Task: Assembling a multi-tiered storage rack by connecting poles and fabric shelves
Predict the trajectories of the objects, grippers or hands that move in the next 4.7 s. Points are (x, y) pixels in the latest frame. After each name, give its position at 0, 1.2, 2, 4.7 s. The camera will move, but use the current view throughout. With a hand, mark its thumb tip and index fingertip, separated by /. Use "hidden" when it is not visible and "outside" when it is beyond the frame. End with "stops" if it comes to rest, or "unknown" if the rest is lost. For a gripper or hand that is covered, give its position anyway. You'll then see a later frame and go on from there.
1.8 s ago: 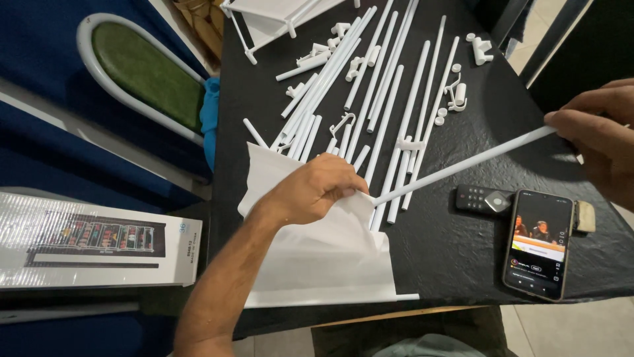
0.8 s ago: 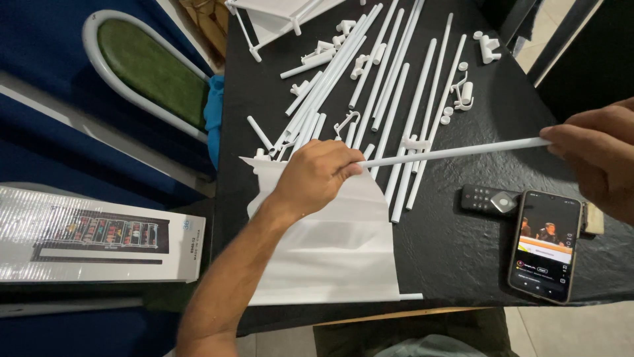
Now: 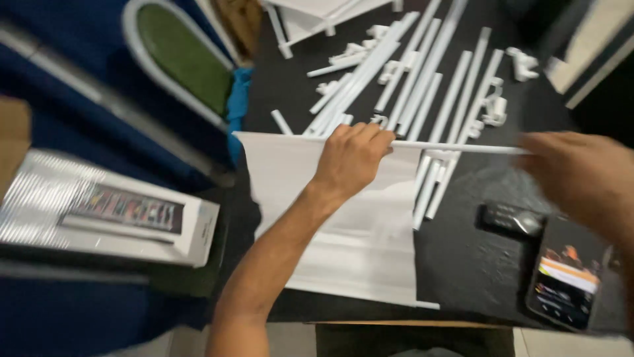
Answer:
white fabric shelf panel: (335, 220) (359, 213) (361, 179) (361, 179)
thin white pole: (401, 144) (349, 144) (391, 120) (391, 120)
white plastic corner connector: (327, 88) (327, 88) (327, 88) (376, 285)
left hand: (390, 146)/(387, 146) (377, 127)/(386, 109) (470, 131)/(469, 130) (363, 275)/(364, 272)
right hand: (516, 161)/(513, 144) (570, 276)/(583, 200) outside outside

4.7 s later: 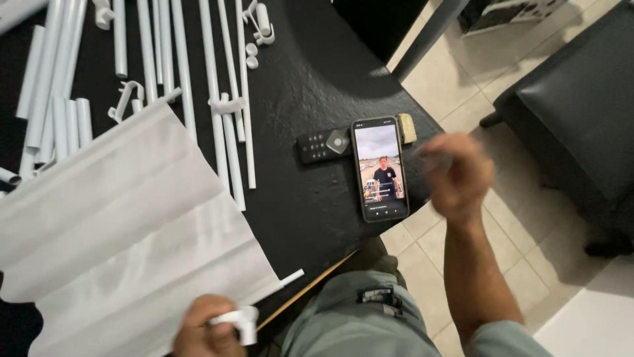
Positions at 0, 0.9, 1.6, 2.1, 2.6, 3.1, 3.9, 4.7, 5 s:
white fabric shelf panel: (124, 233) (124, 233) (154, 227) (151, 225) (154, 222) stops
thin white pole: (243, 304) (205, 341) (265, 291) (263, 297) (264, 295) stops
white plastic corner connector: (241, 321) (291, 296) (288, 256) stops
left hand: (219, 326)/(225, 307) (269, 309)/(264, 291) (270, 296)/(272, 292) (271, 306)/(270, 302) (272, 302)/(272, 296) (271, 297)/(272, 293) stops
right hand: (433, 153)/(429, 151) (301, 303)/(285, 274) (290, 266)/(275, 251) (291, 271)/(276, 258) (288, 275)/(276, 260) stops

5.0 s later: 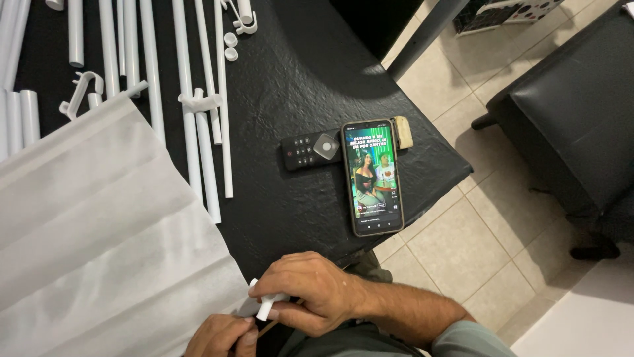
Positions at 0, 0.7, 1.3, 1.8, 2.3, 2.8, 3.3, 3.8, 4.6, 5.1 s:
white fabric shelf panel: (107, 243) (74, 265) (54, 286) (58, 283) (46, 308) (41, 309) (51, 300) (54, 297) (53, 309) (53, 309)
thin white pole: (241, 312) outside outside outside outside outside outside outside outside outside
white plastic corner connector: (266, 300) (275, 276) (271, 279) (287, 295) (267, 300) (268, 297) (266, 297) (253, 297) (262, 297) (279, 288)
left hand: (251, 323)/(252, 319) (248, 327)/(251, 322) (244, 338)/(250, 331) (245, 314)/(251, 312) (243, 320)/(240, 306) (233, 321)/(235, 313) (222, 313)/(233, 319) (216, 312)/(236, 306) (156, 334)/(157, 320) outside
right hand: (265, 311)/(253, 292) (282, 280)/(270, 243) (282, 289)/(274, 258) (295, 297)/(278, 276) (284, 297)/(277, 288) (276, 295)/(267, 285) (269, 296)/(262, 289) (257, 300)/(238, 285) (270, 311)/(257, 293) (269, 289)/(268, 265)

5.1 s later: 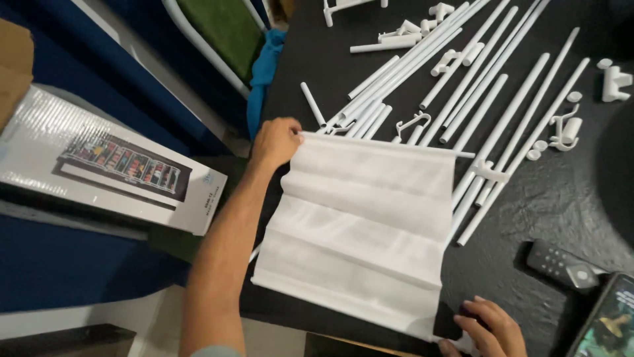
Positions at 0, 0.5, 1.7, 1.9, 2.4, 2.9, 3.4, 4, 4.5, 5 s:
white fabric shelf panel: (362, 228) (365, 235) (355, 261) (359, 250) (359, 250) (359, 250) (359, 250) (359, 250) (358, 257) (356, 248)
thin white pole: (384, 144) (381, 160) (378, 195) (382, 197) (382, 197) (382, 197) (382, 197) (382, 197) (366, 195) (370, 187)
white plastic corner connector: (464, 342) hidden (478, 342) (471, 342) (479, 339) stops
white plastic corner connector: hidden hidden (309, 186) (312, 179) (433, 281) (436, 290) (450, 313) (447, 331) (514, 347) (516, 351)
left hand: (301, 138)/(301, 128) (301, 185)/(303, 174) (305, 193)/(314, 181) (314, 184)/(316, 172) (417, 295)/(416, 287) (424, 294)/(419, 282) (436, 304)/(444, 295) (440, 333)/(432, 319) (406, 200)/(412, 182) (406, 189)/(407, 177)
right hand: (439, 334)/(455, 316) (477, 330)/(463, 322) (447, 326)/(470, 314) (446, 335)/(468, 319) (466, 348)/(505, 328) (455, 320)/(494, 290) (449, 317)/(462, 277) (444, 339)/(437, 302) (508, 344)/(517, 331) (507, 343)/(511, 329)

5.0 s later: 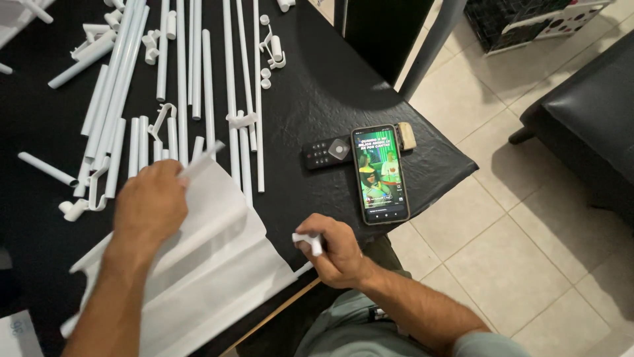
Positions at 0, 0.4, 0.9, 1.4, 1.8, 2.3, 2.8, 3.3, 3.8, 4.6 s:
white fabric shelf panel: (188, 263) (187, 277) (208, 290) (213, 293) (214, 291) (214, 300) (99, 318) (97, 336) (121, 310) (117, 320)
thin white pole: (149, 206) (101, 242) (102, 288) (99, 295) (98, 297) (95, 296) (97, 291) (55, 322) (88, 341) outside
white plastic corner connector: (310, 241) (311, 239) (302, 209) (293, 215) (287, 209) (281, 214) (263, 238) (258, 253) (265, 280) (237, 288)
thin white pole: hidden hidden (125, 226) (125, 226) (125, 226) (125, 226) (125, 226) (125, 226) (125, 226) (119, 247)
left hand: (183, 182)/(179, 171) (178, 209)/(163, 216) (195, 239)/(199, 249) (195, 246)/(199, 264) (181, 255)/(197, 266) (180, 256)/(201, 262) (228, 253)/(220, 248) (229, 254)/(215, 280) (225, 299)/(221, 291) (212, 309)/(222, 303)
right hand: (302, 241)/(297, 229) (313, 254)/(293, 232) (301, 220)/(285, 204) (288, 223)/(269, 210) (285, 219)/(273, 212) (281, 222)/(273, 216) (259, 242)/(250, 231) (259, 254)/(256, 251) (295, 302)/(271, 259) (125, 227)/(126, 233)

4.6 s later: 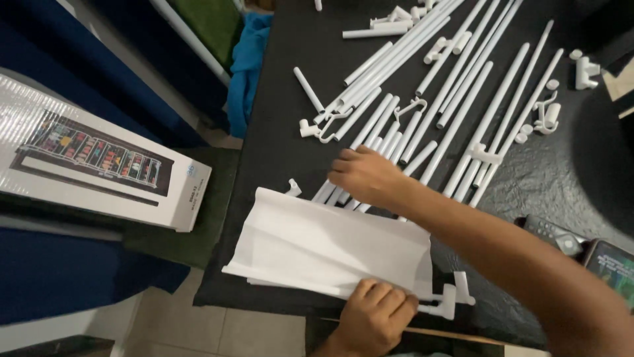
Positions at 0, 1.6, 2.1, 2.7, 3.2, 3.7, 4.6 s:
white fabric shelf panel: (332, 248) (328, 251) (382, 250) (405, 260) (406, 265) (371, 217) (354, 214)
thin white pole: (332, 286) (331, 247) (328, 177) (343, 182) (342, 183) (336, 107) (375, 138)
thin white pole: (322, 292) (322, 292) (322, 292) (322, 292) (322, 292) (322, 292) (379, 318)
white plastic corner connector: (463, 290) (463, 290) (463, 290) (463, 290) (463, 290) (463, 290) (444, 318)
white plastic corner connector: (445, 302) (454, 220) (458, 120) (473, 129) (481, 138) (470, 56) (462, 121)
thin white pole: (329, 186) hidden (528, 233) (529, 231) (549, 254) (496, 191) (473, 216)
left hand: (414, 302)/(412, 300) (417, 234)/(424, 222) (436, 136)/(429, 131) (450, 150)/(458, 123) (458, 158)/(468, 135) (446, 74)/(435, 77) (442, 325)/(445, 322)
right hand: (345, 176)/(341, 181) outside (585, 321)/(579, 291) (583, 306)/(579, 282) (589, 296)/(580, 285) (530, 334)/(512, 293) (486, 325)/(470, 282)

